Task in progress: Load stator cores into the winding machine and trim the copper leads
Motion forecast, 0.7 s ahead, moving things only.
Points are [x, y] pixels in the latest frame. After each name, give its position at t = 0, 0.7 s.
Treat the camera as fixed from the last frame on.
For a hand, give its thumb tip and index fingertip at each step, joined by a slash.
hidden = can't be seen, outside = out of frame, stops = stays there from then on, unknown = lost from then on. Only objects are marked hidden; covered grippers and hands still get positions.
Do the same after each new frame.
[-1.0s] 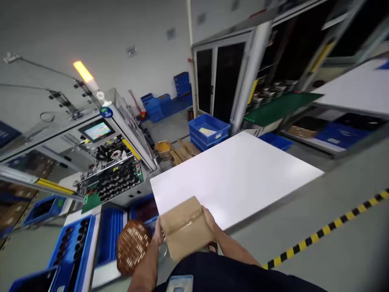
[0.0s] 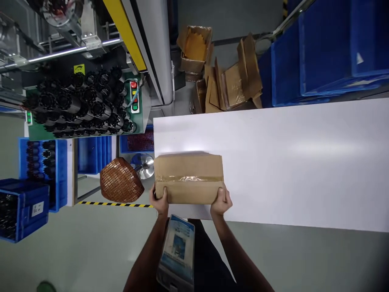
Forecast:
taped cardboard box: [189, 178] [185, 136]
left hand: [163, 187]/[155, 184] [160, 144]/[152, 141]
right hand: [220, 189]/[220, 184] [215, 144]/[218, 143]

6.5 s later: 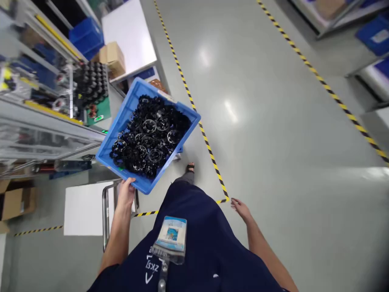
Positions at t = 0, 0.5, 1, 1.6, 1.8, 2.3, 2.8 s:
shallow blue tray of black plastic rings: [149, 135] [214, 114] [221, 94] [219, 65] [209, 54] [196, 38] [170, 33]
deep blue bin of black plastic parts: hidden [168, 114] [168, 114] [168, 114] [168, 114] [163, 109] [157, 103]
left hand: [133, 174]/[134, 176] [186, 130]/[184, 133] unknown

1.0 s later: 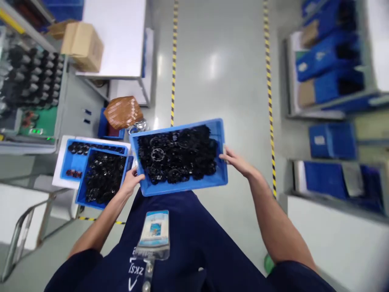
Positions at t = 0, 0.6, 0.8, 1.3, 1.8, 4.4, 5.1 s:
shallow blue tray of black plastic rings: [179, 157] [194, 122] [188, 106] [183, 82] [160, 57] [139, 63] [139, 63]
deep blue bin of black plastic parts: [102, 178] [102, 178] [102, 178] [94, 176] [84, 174] [131, 16] [131, 16]
blue tray of stators: [82, 159] [82, 159] [82, 159] [82, 159] [82, 159] [85, 178] [83, 176]
right hand: [219, 155]/[219, 148] [213, 130]/[214, 130] [214, 120]/[216, 120] [203, 85]/[205, 89] [174, 46]/[179, 49] [106, 94]/[115, 92] [104, 92]/[106, 93]

